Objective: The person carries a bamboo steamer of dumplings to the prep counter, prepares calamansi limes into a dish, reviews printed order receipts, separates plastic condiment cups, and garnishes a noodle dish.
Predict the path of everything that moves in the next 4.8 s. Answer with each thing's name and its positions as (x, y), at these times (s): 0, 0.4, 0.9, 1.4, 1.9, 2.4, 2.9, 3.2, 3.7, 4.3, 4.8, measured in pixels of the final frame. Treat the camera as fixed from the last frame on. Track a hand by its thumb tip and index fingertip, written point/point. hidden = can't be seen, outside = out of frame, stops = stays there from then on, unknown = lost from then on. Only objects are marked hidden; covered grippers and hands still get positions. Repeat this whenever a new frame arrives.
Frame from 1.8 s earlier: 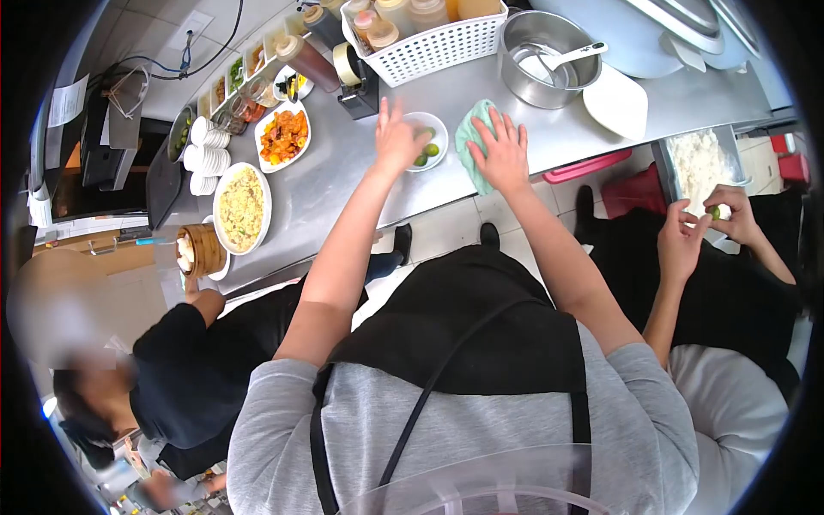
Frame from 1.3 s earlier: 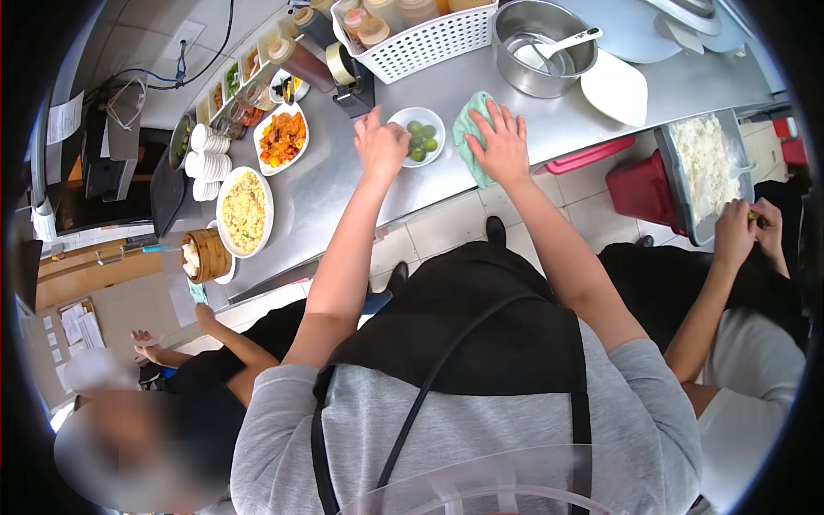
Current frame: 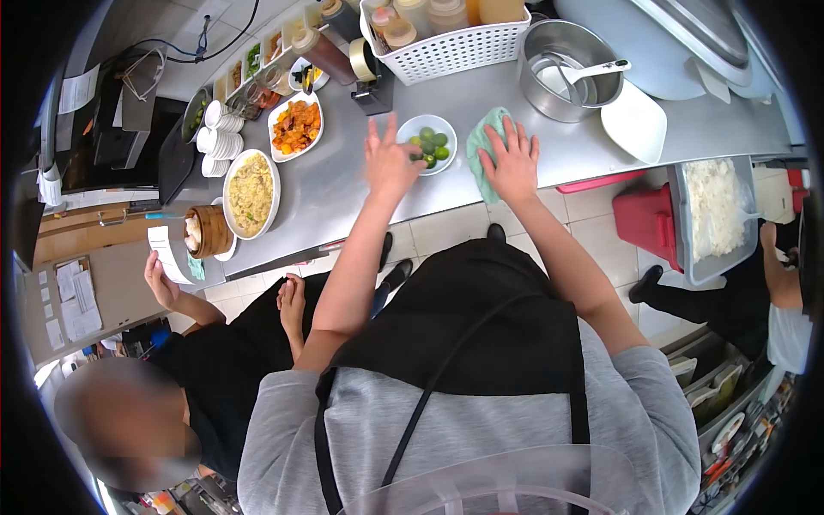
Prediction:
green cleaning cloth: (488, 152) (490, 151) (505, 156) stops
yellow-green calamansi lime: hidden (427, 150) (462, 145) (462, 131) (458, 120) (456, 118) (482, 146) (483, 146) (482, 146) (484, 142) (515, 144)
dark green calamansi lime: hidden hidden hidden hidden hidden hidden hidden (421, 157) (417, 158) (411, 145) (519, 153)
left hand: (419, 165)/(418, 152) (427, 156)/(421, 141) (461, 159)/(459, 132) (462, 144)/(456, 118) (456, 133)/(450, 107) (459, 132)/(454, 107) (436, 165)/(440, 150) (437, 167)/(431, 150) (420, 168)/(414, 154) (414, 154)/(407, 141) (436, 150)/(436, 134)
right hand: (483, 152)/(490, 128) (487, 155)/(492, 129) (477, 153)/(471, 131) (484, 143)/(474, 117) (479, 131)/(474, 107) (476, 125)/(470, 109) (490, 142)/(486, 137) (492, 142)/(487, 137) (491, 142)/(487, 138) (493, 135)/(487, 132) (518, 127)/(503, 126)

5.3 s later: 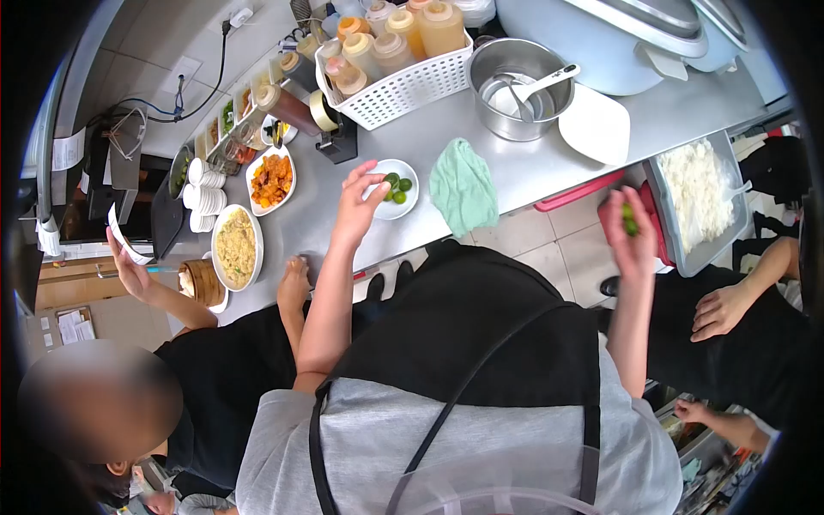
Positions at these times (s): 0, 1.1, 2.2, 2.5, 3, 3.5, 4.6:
dark green calamansi lime: (631, 227) (708, 252) (697, 188) (697, 190) hidden hidden hidden
left hand: (389, 189)/(388, 183) (405, 188)/(398, 177) (377, 193)/(372, 176) (393, 187)/(387, 173) (388, 197)/(382, 187) (388, 197)/(383, 187) (377, 202)/(354, 173)
right hand: (638, 199)/(627, 188) (699, 237)/(708, 238) (694, 195)/(700, 193) (694, 209)/(701, 204) (662, 161)/(665, 147) (486, 202)/(483, 189) (475, 211)/(472, 201)

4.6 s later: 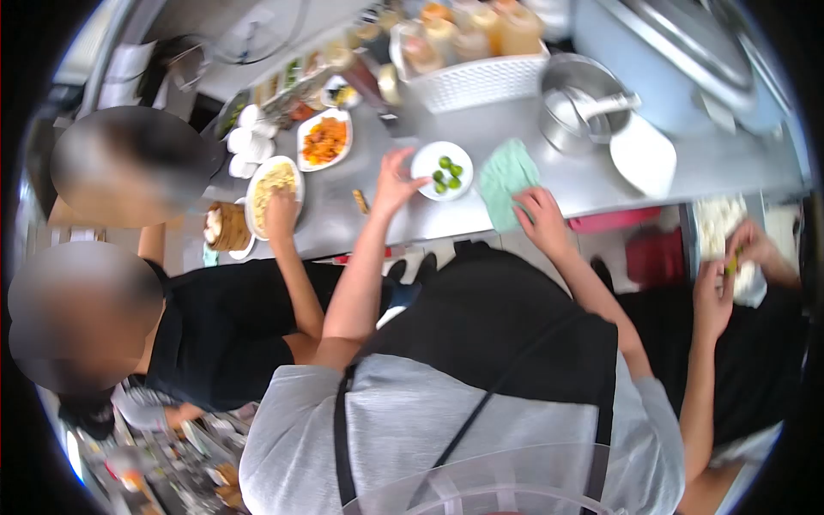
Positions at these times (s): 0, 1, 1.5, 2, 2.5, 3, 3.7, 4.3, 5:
small white bowl: (442, 171) (246, 119) (244, 108) (242, 98) (584, 171) (687, 241) (694, 247) (721, 264) hidden
green cleaning cloth: (510, 183) (509, 186) (508, 181) (508, 178) (492, 206) (504, 162) (503, 162) (506, 169) (552, 178)
left hand: (428, 180)/(412, 149) (246, 131)/(250, 122) (200, 109)/(195, 107) (244, 108)/(242, 101) (560, 170)/(576, 148) (675, 237)/(685, 221) (683, 244)/(693, 226) (713, 260)/(716, 235) (471, 186)/(468, 183)
right hand: (520, 209)/(520, 199) (502, 176)/(503, 176) (504, 175)/(505, 173) (493, 181)/(497, 160) (493, 188)/(497, 167) (506, 200)/(500, 172) (512, 197)/(504, 174) (513, 200)/(507, 174) (539, 204)/(542, 177)

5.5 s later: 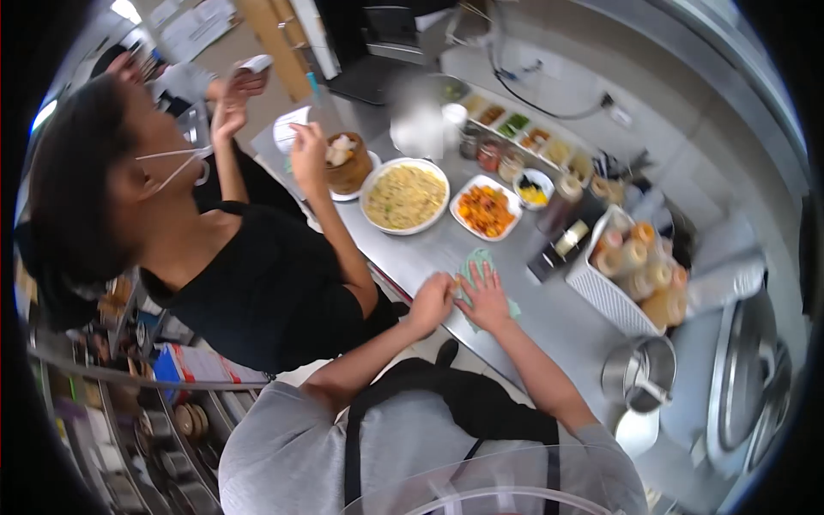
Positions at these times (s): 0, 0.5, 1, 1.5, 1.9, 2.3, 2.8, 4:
green cleaning cloth: (484, 283) (452, 305) (586, 416) (556, 404) (571, 372) (561, 334) (584, 432) hidden
wooden clothespin: (477, 294) (487, 305) (508, 296) (526, 288) (526, 288) (526, 288) (526, 288) (509, 281)
left hand: (450, 293)/(450, 287) (479, 312)/(480, 305) (533, 314)/(538, 299) (563, 403)/(584, 398) (490, 384)/(501, 374) (499, 370)/(506, 363) (547, 396)/(554, 391) (494, 285)/(492, 281)
right hand: (456, 303)/(460, 274) (448, 335)/(448, 313) (572, 436)/(576, 420) (591, 387)/(575, 386) (540, 385)/(557, 363) (534, 342)/(545, 323) (570, 457)/(576, 441) unknown

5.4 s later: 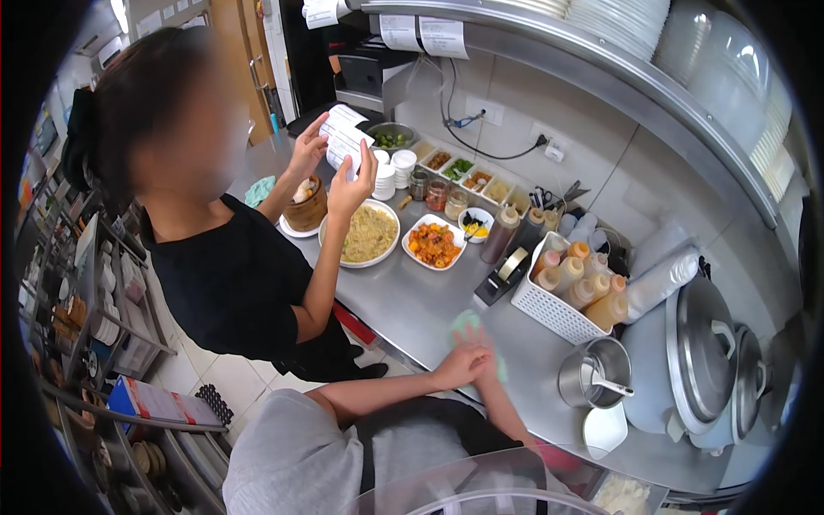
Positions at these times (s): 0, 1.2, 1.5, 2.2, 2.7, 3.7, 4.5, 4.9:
green cleaning cloth: (474, 340) (530, 363) (530, 363) (530, 363) (530, 363) (530, 363) (530, 355) (531, 356)
left hand: (485, 364)/(489, 354) (334, 387)/(331, 387) (313, 386)/(311, 385) (302, 391)/(303, 389) (306, 395)/(308, 391) (485, 407)/(499, 386) (412, 271)/(413, 263) (425, 265)/(429, 262)
right hand: (460, 356)/(461, 334) (508, 429)/(507, 420) (507, 412)/(511, 405) (488, 407)/(494, 402) (506, 416)/(507, 411) (490, 402)/(492, 398) (525, 365)/(528, 356) (525, 364)/(529, 355)

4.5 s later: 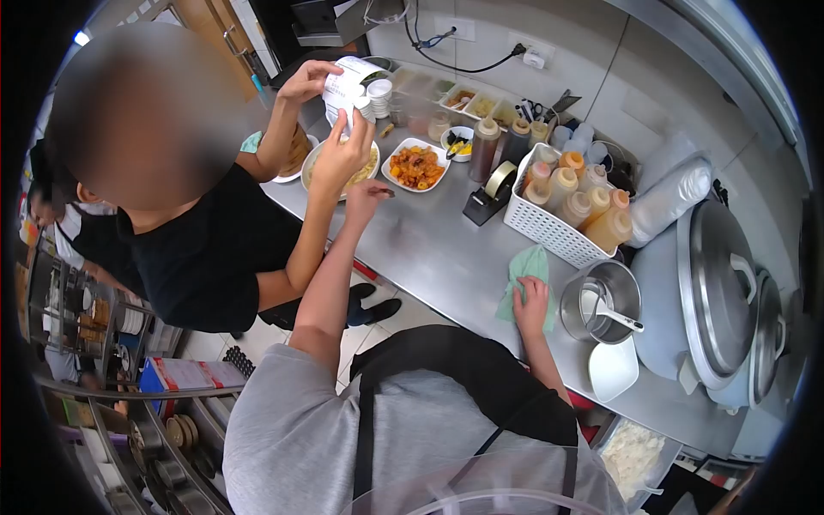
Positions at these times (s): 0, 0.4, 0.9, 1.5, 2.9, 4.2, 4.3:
left hand: (387, 195)/(387, 187) (404, 188)/(408, 184) (429, 241)/(431, 232) (434, 252)/(436, 247) stops

